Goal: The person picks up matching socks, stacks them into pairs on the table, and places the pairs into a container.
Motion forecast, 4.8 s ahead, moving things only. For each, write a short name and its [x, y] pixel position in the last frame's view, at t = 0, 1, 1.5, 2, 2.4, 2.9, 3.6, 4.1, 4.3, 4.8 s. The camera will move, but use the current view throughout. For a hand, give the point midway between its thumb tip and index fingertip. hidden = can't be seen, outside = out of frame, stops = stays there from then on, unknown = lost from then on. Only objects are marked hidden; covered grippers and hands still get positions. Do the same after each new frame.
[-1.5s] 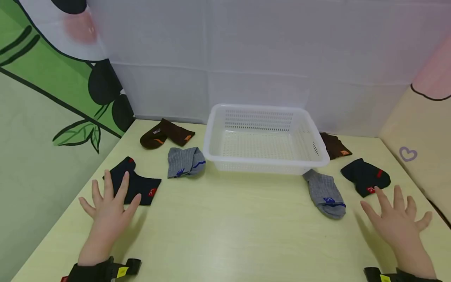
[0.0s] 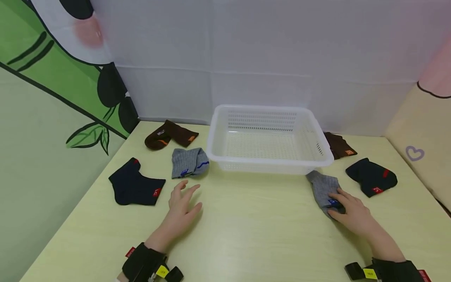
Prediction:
gray sock with blue markings: [325, 191] [298, 199] [276, 199] [268, 198] [258, 200] [255, 199] [252, 198] [253, 201] [257, 201] [253, 195]
left hand: [195, 194] [202, 191] [224, 194] [238, 198] [240, 200] [242, 204] [244, 202] [243, 205] [242, 204] [225, 180]
right hand: [321, 203] [300, 210] [281, 207] [273, 201] [259, 197] [253, 193] [248, 202] [252, 196] [256, 193] [262, 191]

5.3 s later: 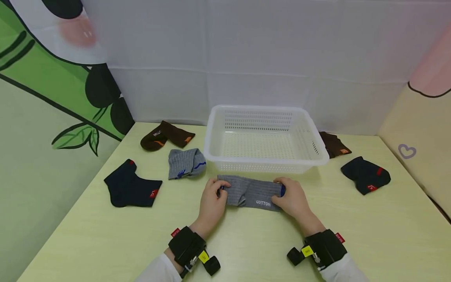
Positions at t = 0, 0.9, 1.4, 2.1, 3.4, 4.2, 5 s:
gray sock with blue markings: [251, 193] [256, 194] [257, 195] [252, 198] [240, 201] stops
left hand: [221, 187] [226, 188] [239, 195] [241, 199] [238, 199] [233, 193] [221, 187]
right hand: [268, 189] [280, 185] [275, 185] [256, 190] [243, 200] [242, 208] [244, 204]

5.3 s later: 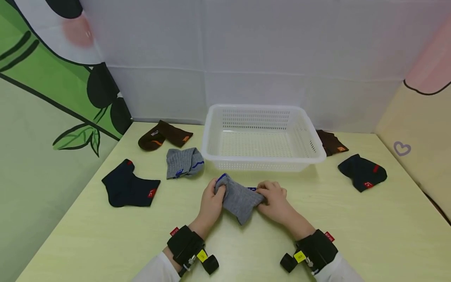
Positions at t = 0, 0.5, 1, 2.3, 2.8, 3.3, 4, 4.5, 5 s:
gray sock with blue markings: [240, 200] [243, 200] [246, 199] [256, 193] [255, 190] stops
left hand: [218, 186] [218, 181] [221, 180] [220, 184] [210, 177] [210, 179] [217, 182] [218, 189] [218, 188]
right hand: [250, 199] [257, 195] [263, 188] [280, 174] [283, 174] [284, 176] [280, 181] [276, 186] [277, 183]

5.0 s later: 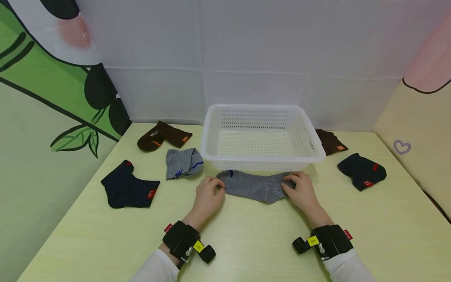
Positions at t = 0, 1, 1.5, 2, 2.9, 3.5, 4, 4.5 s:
gray sock with blue markings: [183, 163] [183, 163] [183, 163] [183, 161] [184, 168] [184, 178] [185, 189] [197, 197]
left hand: [218, 188] [211, 179] [193, 168] [195, 172] [198, 180] [202, 188] [207, 199] [220, 214]

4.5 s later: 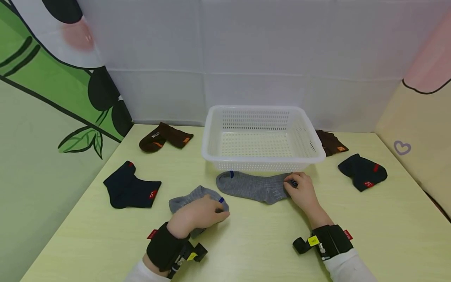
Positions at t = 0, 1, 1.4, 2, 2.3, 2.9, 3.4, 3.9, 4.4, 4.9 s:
gray sock with blue markings: [198, 197] [208, 205] [212, 206] [218, 219] [218, 220] [221, 223] [223, 227] [226, 227] [234, 228] [232, 228]
left hand: [221, 214] [232, 222] [236, 225] [206, 208] [207, 209] [215, 209] [220, 208] [223, 211] [218, 218] [218, 215]
right hand: [279, 182] [235, 209] [231, 217] [233, 220] [232, 216] [235, 219] [235, 215] [241, 210] [246, 204] [252, 206]

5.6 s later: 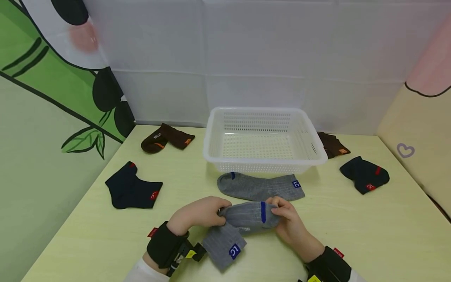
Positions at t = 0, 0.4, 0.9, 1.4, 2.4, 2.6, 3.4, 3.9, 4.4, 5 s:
gray sock with blue markings: [235, 226] [240, 221] [246, 222] [248, 222] [252, 222] [252, 222] [256, 221] stops
left hand: [217, 214] [221, 214] [229, 227] [238, 219] [215, 216] [217, 212] [219, 207] [223, 215] [223, 217] [239, 216]
right hand: [267, 211] [274, 212] [277, 210] [276, 210] [288, 212] [289, 212] [285, 208] [276, 216] stops

